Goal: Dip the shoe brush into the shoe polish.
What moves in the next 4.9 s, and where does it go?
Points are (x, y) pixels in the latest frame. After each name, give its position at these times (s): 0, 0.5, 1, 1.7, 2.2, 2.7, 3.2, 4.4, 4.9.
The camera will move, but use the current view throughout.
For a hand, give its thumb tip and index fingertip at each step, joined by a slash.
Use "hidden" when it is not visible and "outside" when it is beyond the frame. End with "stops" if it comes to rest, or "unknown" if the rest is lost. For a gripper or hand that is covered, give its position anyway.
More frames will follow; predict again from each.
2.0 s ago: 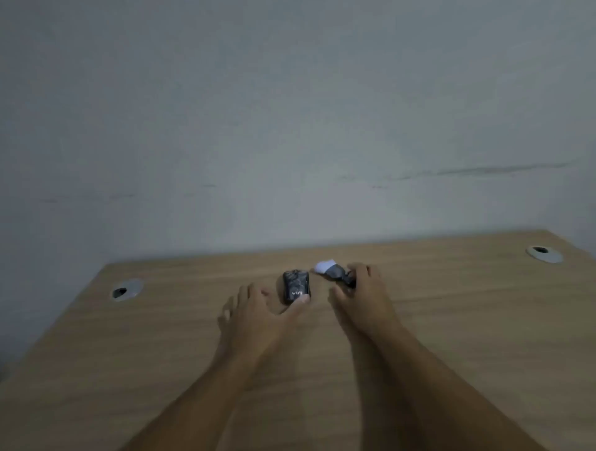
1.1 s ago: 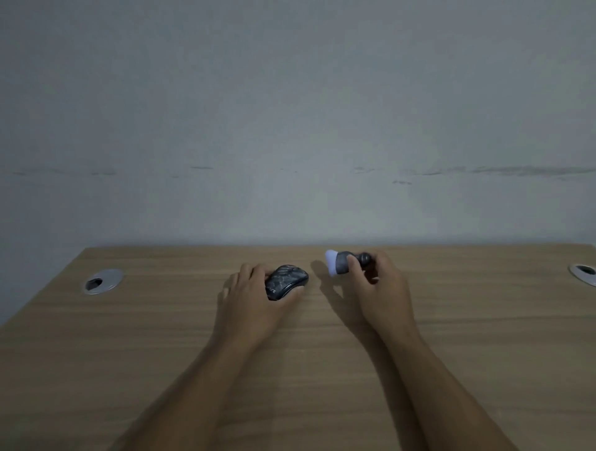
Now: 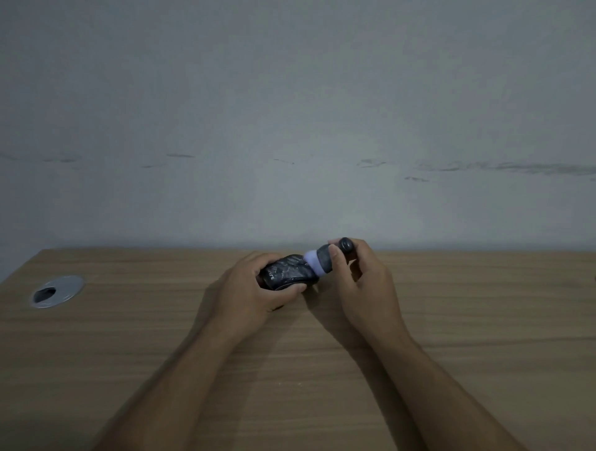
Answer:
left hand: (301, 286)/(290, 262) (302, 285)/(292, 259) (301, 284)/(292, 260) (308, 291)/(295, 263) (307, 287)/(297, 259) (307, 286)/(296, 257) (310, 288)/(302, 262) (304, 291)/(297, 265) (308, 287)/(297, 262)
right hand: (338, 250)/(332, 249) (346, 245)/(342, 251) (334, 253)/(333, 258) (340, 248)/(335, 251) (348, 248)/(344, 255) (349, 246)/(345, 255) (344, 247)/(338, 247) (337, 249)/(335, 254) (343, 247)/(338, 252)

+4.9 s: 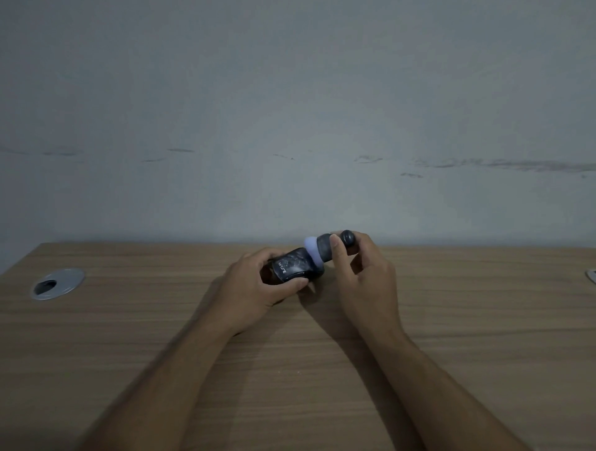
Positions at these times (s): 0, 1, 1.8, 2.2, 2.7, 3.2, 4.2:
black computer mouse: (295, 266) (295, 262) (292, 257) (293, 258) (283, 252) (286, 251) (290, 257)
black-handled brush with white bristles: (329, 246) (320, 244) (324, 244) (321, 241) (318, 252) (321, 251) (314, 244)
left hand: (306, 280)/(295, 255) (301, 277)/(293, 245) (296, 272)/(289, 248) (297, 272)/(288, 246) (293, 270)/(281, 247) (293, 266)/(282, 237) (297, 275)/(284, 244)
right hand: (340, 240)/(335, 245) (332, 242)/(327, 239) (334, 243)/(331, 245) (332, 242)/(331, 245) (327, 247)/(331, 254) (331, 248)/(332, 256) (325, 244)/(325, 248)

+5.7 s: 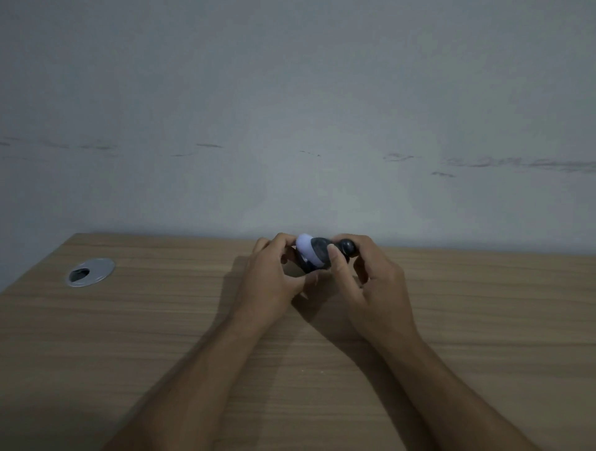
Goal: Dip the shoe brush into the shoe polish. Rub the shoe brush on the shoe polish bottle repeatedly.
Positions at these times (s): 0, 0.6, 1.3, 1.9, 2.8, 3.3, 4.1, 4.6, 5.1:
black computer mouse: (307, 263) (309, 249) (318, 263) (317, 263) (318, 252) (313, 247) (305, 241) (309, 241) (312, 246)
black-handled brush with white bristles: (323, 249) (335, 254) (329, 253) (333, 248) (330, 251) (329, 257) (342, 247) (340, 253) (338, 255)
left hand: (322, 274)/(304, 248) (318, 270)/(302, 238) (312, 274)/(320, 235) (307, 274)/(317, 235) (305, 268)/(315, 228) (315, 269)/(309, 240) (319, 253)/(309, 237) (316, 262)/(302, 233) (315, 268)/(306, 230)
right hand: (336, 251)/(336, 250) (347, 257)/(344, 252) (344, 256)/(340, 245) (345, 252)/(341, 243) (346, 249)/(345, 246) (343, 252)/(337, 253) (355, 248)/(349, 246) (354, 246)/(346, 256) (351, 247)/(344, 253)

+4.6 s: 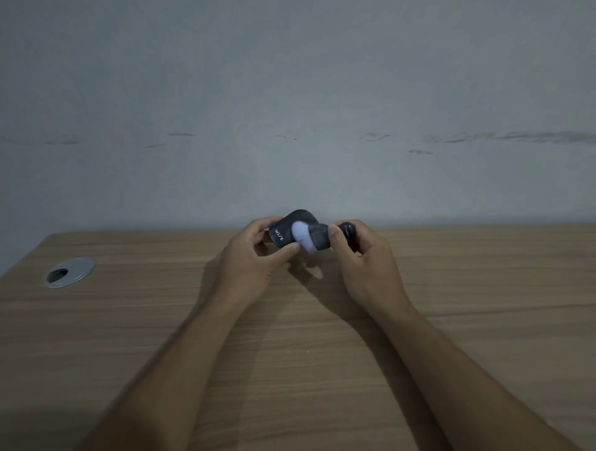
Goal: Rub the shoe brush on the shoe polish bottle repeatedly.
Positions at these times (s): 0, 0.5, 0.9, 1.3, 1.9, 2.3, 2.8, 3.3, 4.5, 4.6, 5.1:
black computer mouse: (291, 227) (294, 231) (290, 232) (291, 242) (299, 229) (303, 233) (304, 236) (304, 232) (295, 229) (296, 231) (300, 230)
black-handled brush with white bristles: (321, 236) (320, 238) (309, 238) (306, 233) (309, 245) (337, 220) (343, 229) (348, 227) (305, 242) (312, 236) (314, 240)
left hand: (299, 247)/(283, 219) (298, 253)/(287, 216) (299, 257)/(290, 221) (292, 260)/(286, 222) (295, 252)/(287, 213) (302, 253)/(297, 218) (294, 254)/(300, 219) (302, 257)/(294, 216) (290, 259)/(284, 221) (294, 256)/(285, 219) (293, 257)/(289, 218)
right hand: (335, 229)/(328, 239) (332, 230)/(326, 236) (322, 235)/(319, 233) (318, 236)/(316, 225) (320, 240)/(317, 237) (348, 223)/(345, 217) (352, 219)/(347, 230) (360, 217)/(349, 229) (317, 235)/(312, 236) (322, 232)/(318, 231) (323, 233)/(322, 239)

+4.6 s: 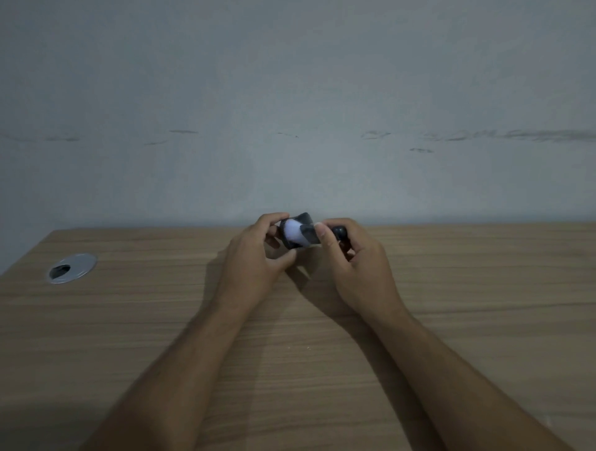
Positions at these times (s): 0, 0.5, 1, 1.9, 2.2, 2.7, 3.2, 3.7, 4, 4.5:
black computer mouse: (297, 229) (301, 228) (302, 228) (304, 228) (299, 230) (307, 237) (303, 226) (294, 222) (290, 223) (311, 234)
black-handled brush with white bristles: (313, 233) (315, 237) (318, 236) (345, 231) (306, 236) (329, 222) (338, 224) (338, 225) (325, 227) (340, 218)
left hand: (295, 253)/(286, 216) (294, 255)/(290, 216) (293, 254)/(294, 214) (306, 241)/(293, 218) (301, 256)/(293, 225) (301, 253)/(303, 213) (308, 242)/(291, 213) (296, 227)/(286, 220) (297, 239)/(283, 222) (308, 253)/(301, 218)
right hand: (322, 229)/(319, 228) (324, 230)/(323, 236) (330, 228)/(326, 237) (354, 222)/(349, 234) (316, 231)/(316, 234) (336, 222)/(334, 213) (350, 220)/(341, 223) (349, 221)/(337, 226) (335, 225)/(325, 229) (349, 215)/(341, 220)

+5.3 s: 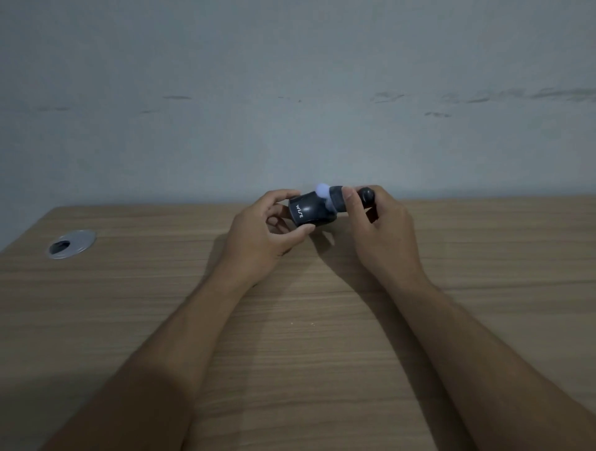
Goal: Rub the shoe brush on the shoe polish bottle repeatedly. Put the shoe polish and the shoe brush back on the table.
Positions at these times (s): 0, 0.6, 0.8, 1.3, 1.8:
black computer mouse: (311, 209) (312, 212) (312, 219) (302, 223) (302, 227)
black-handled brush with white bristles: (342, 198) (356, 209) (342, 203) (362, 222) (352, 228)
left hand: (310, 228)/(298, 194) (317, 233)/(295, 208) (319, 240)/(299, 212) (316, 236)/(286, 224) (321, 217)/(279, 230)
right hand: (351, 190)/(347, 204) (365, 200)/(362, 218) (351, 201)/(346, 204) (356, 229)/(358, 217) (350, 246)/(357, 227)

